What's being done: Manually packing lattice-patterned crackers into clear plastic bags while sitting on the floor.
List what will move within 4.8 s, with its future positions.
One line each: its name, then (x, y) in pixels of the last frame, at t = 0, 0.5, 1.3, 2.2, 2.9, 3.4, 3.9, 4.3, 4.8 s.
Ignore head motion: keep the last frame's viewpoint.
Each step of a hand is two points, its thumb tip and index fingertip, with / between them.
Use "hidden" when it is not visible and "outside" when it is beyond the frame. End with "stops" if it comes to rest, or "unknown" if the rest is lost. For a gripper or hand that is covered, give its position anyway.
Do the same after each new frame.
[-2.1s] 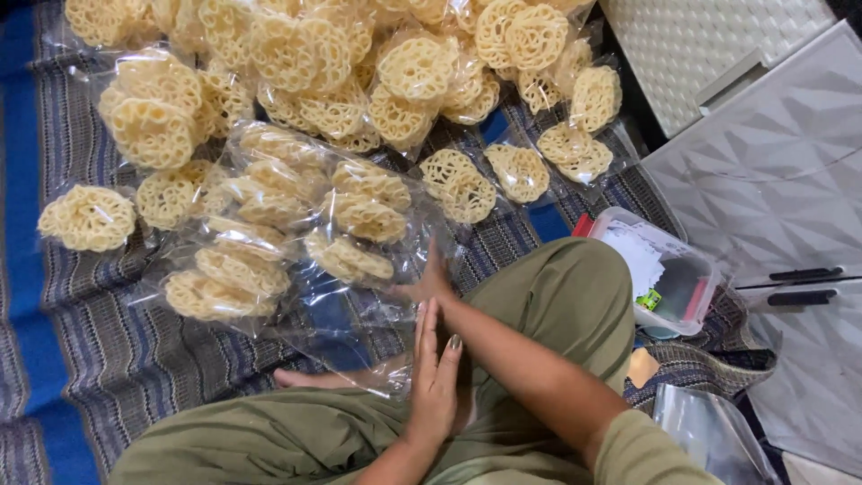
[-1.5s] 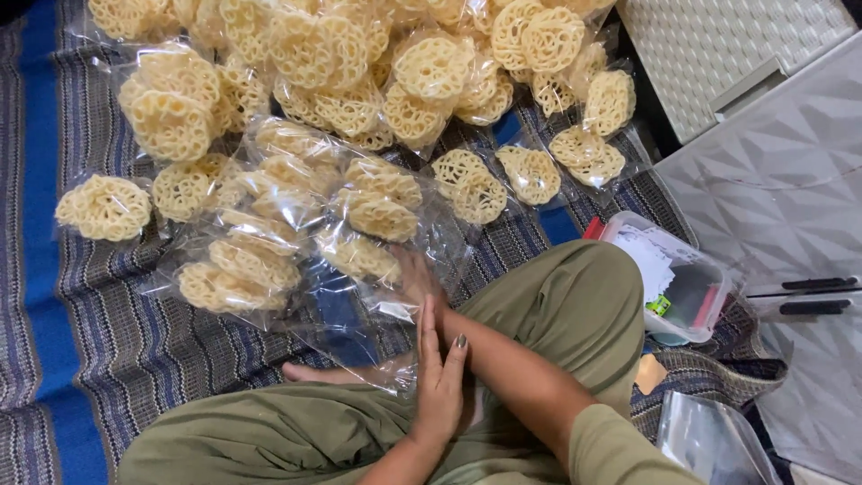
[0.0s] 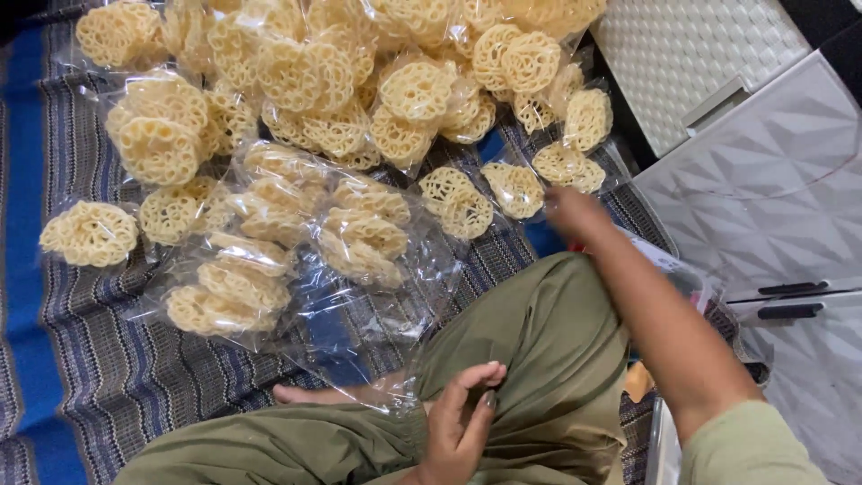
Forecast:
small clear packet of lattice crackers: (587, 119) (587, 119) (524, 166) (460, 388) (479, 384) (486, 396) (460, 352) (465, 313) (493, 185)
small clear packet of lattice crackers: (513, 189) (513, 189) (513, 189) (513, 189) (513, 189) (513, 189) (513, 189) (515, 179) (532, 141)
left hand: (487, 405)/(495, 367) (498, 410)/(511, 378) (479, 346)/(484, 297) (447, 409)/(432, 355) (468, 395)/(455, 341) (476, 404)/(466, 347) (440, 366)/(427, 326) (447, 323)/(419, 312) (514, 185)/(474, 167)
right hand: (552, 213)/(547, 199) (544, 191)/(548, 167) (609, 271)/(603, 222) (499, 304)/(474, 301) (490, 290)/(479, 278) (439, 331)/(439, 335) (526, 224)/(516, 217) (530, 231)/(514, 204) (534, 224)/(539, 192)

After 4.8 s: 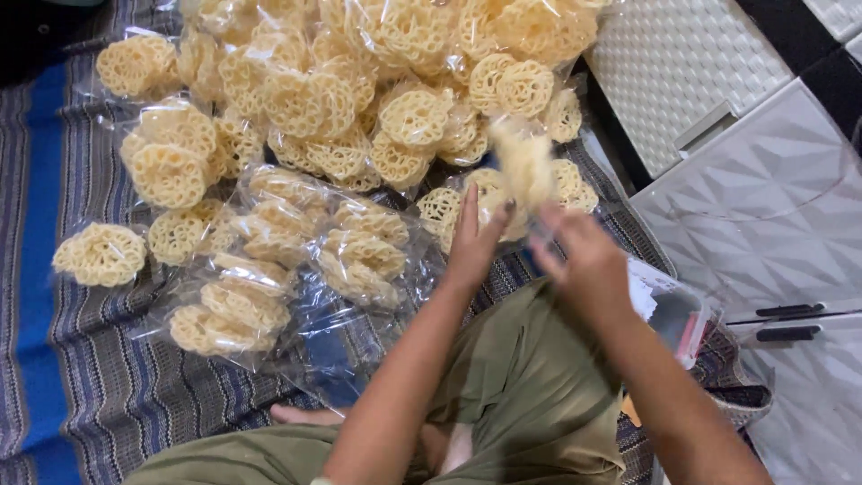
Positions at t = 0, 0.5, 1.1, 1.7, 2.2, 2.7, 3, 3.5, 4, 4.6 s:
small clear packet of lattice crackers: (493, 202) (511, 207) stops
small clear packet of lattice crackers: (525, 164) (417, 383) (421, 436) (412, 451) (421, 445) (432, 419) (438, 406) (416, 440) (415, 407) (514, 346)
left hand: (512, 203)/(475, 183) (394, 396)/(397, 344) (441, 433)/(407, 356) (448, 432)/(422, 352) (440, 437)/(435, 372) (414, 455)/(407, 339) (439, 391)/(404, 322) (453, 401)/(425, 333) (394, 385)/(387, 332) (434, 375)/(430, 353)
right hand: (532, 241)/(538, 210) (502, 313)/(492, 301) (486, 323)/(455, 316) (422, 385)/(403, 330) (457, 300)/(466, 302) (544, 263)/(540, 268) (543, 275)/(546, 267) (397, 383)/(414, 380) (514, 283)/(502, 231) (580, 324)/(563, 306)

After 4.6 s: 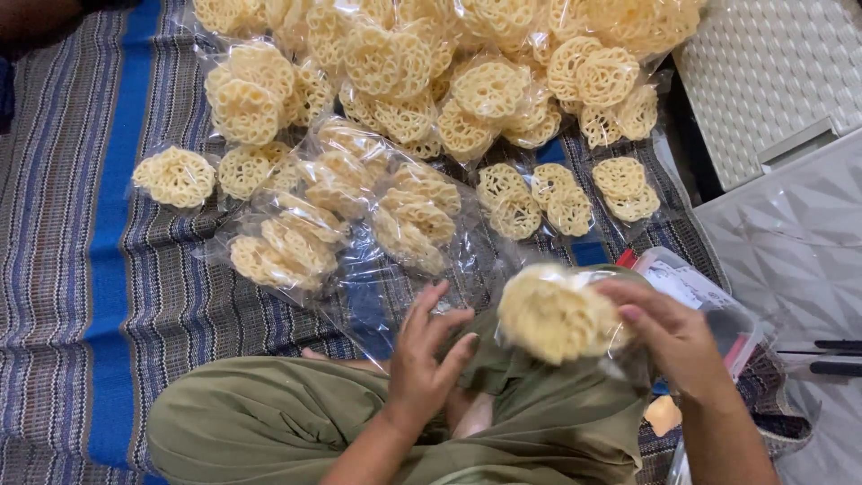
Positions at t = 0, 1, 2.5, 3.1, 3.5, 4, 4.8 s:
small clear packet of lattice crackers: (562, 199) (562, 199) (562, 199) (562, 199) (562, 199) (571, 180) (463, 310)
small clear packet of lattice crackers: (560, 315) (406, 275) (386, 252) stops
left hand: (475, 338)/(471, 318) (427, 318)/(438, 286) (441, 341)/(455, 298) (441, 346)/(470, 306) (481, 366)/(494, 330) (493, 363)/(509, 336) (452, 348)/(442, 308)
right hand: (625, 310)/(608, 291) (440, 287)/(431, 274) (375, 272)/(359, 266) (555, 253)/(557, 246) (591, 258)/(609, 205) (588, 218)/(589, 202) (548, 379)/(505, 345)

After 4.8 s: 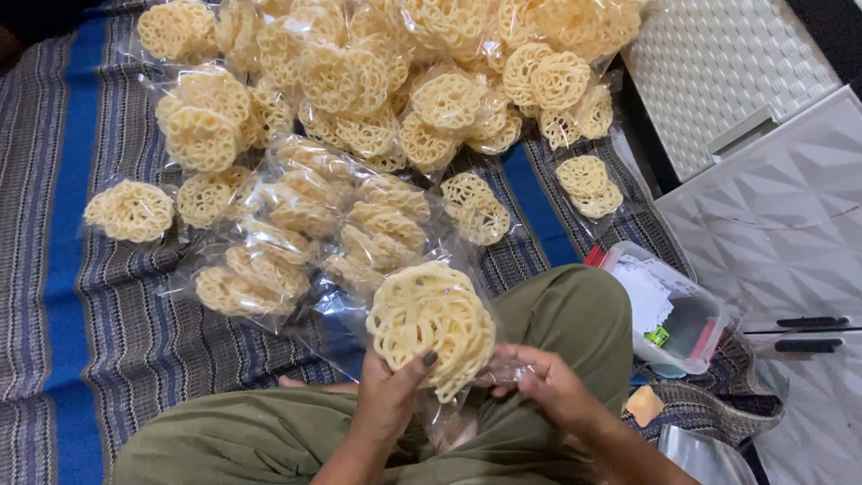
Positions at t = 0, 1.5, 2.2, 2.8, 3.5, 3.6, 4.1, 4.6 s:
small clear packet of lattice crackers: (431, 326) (503, 391) (447, 296) (511, 287) (401, 309) (383, 303) (346, 297) (341, 290)
left hand: (427, 362)/(416, 322) (500, 421)/(483, 355) (437, 310)/(422, 282) (434, 363)/(437, 340) (400, 346)/(403, 303) (403, 348)/(404, 305) (407, 364)/(409, 318) (420, 378)/(424, 334)
right hand: (523, 386)/(482, 354) (489, 336)/(478, 315) (496, 278)/(486, 238) (550, 305)/(527, 270) (422, 324)/(412, 289) (415, 325)/(402, 293) (351, 312)/(318, 290) (329, 312)/(322, 272)

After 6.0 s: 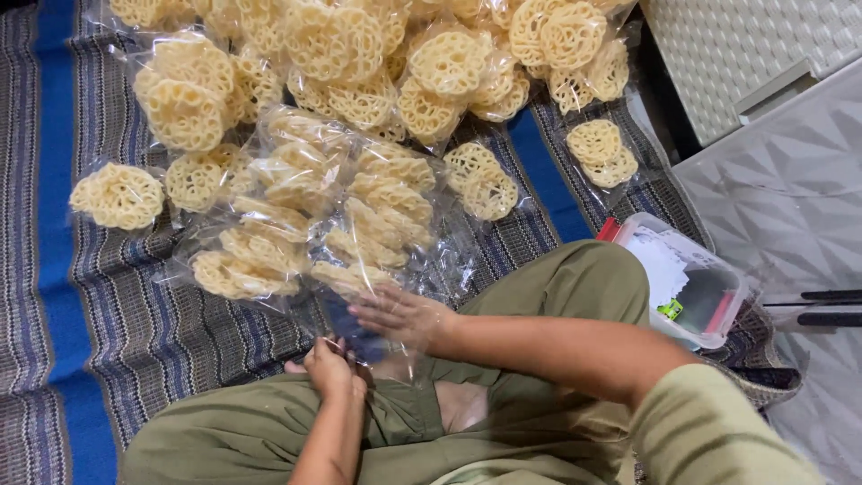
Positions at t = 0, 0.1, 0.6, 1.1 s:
small clear packet of lattice crackers: (481, 181) (481, 181) (481, 181) (455, 184)
left hand: (316, 339)/(331, 336) (313, 340)/(326, 338) (349, 336)/(317, 313) (381, 355)/(372, 327)
right hand: (408, 333)/(358, 322) (418, 336)/(375, 328) (478, 240)/(477, 243) (431, 135)/(436, 144)

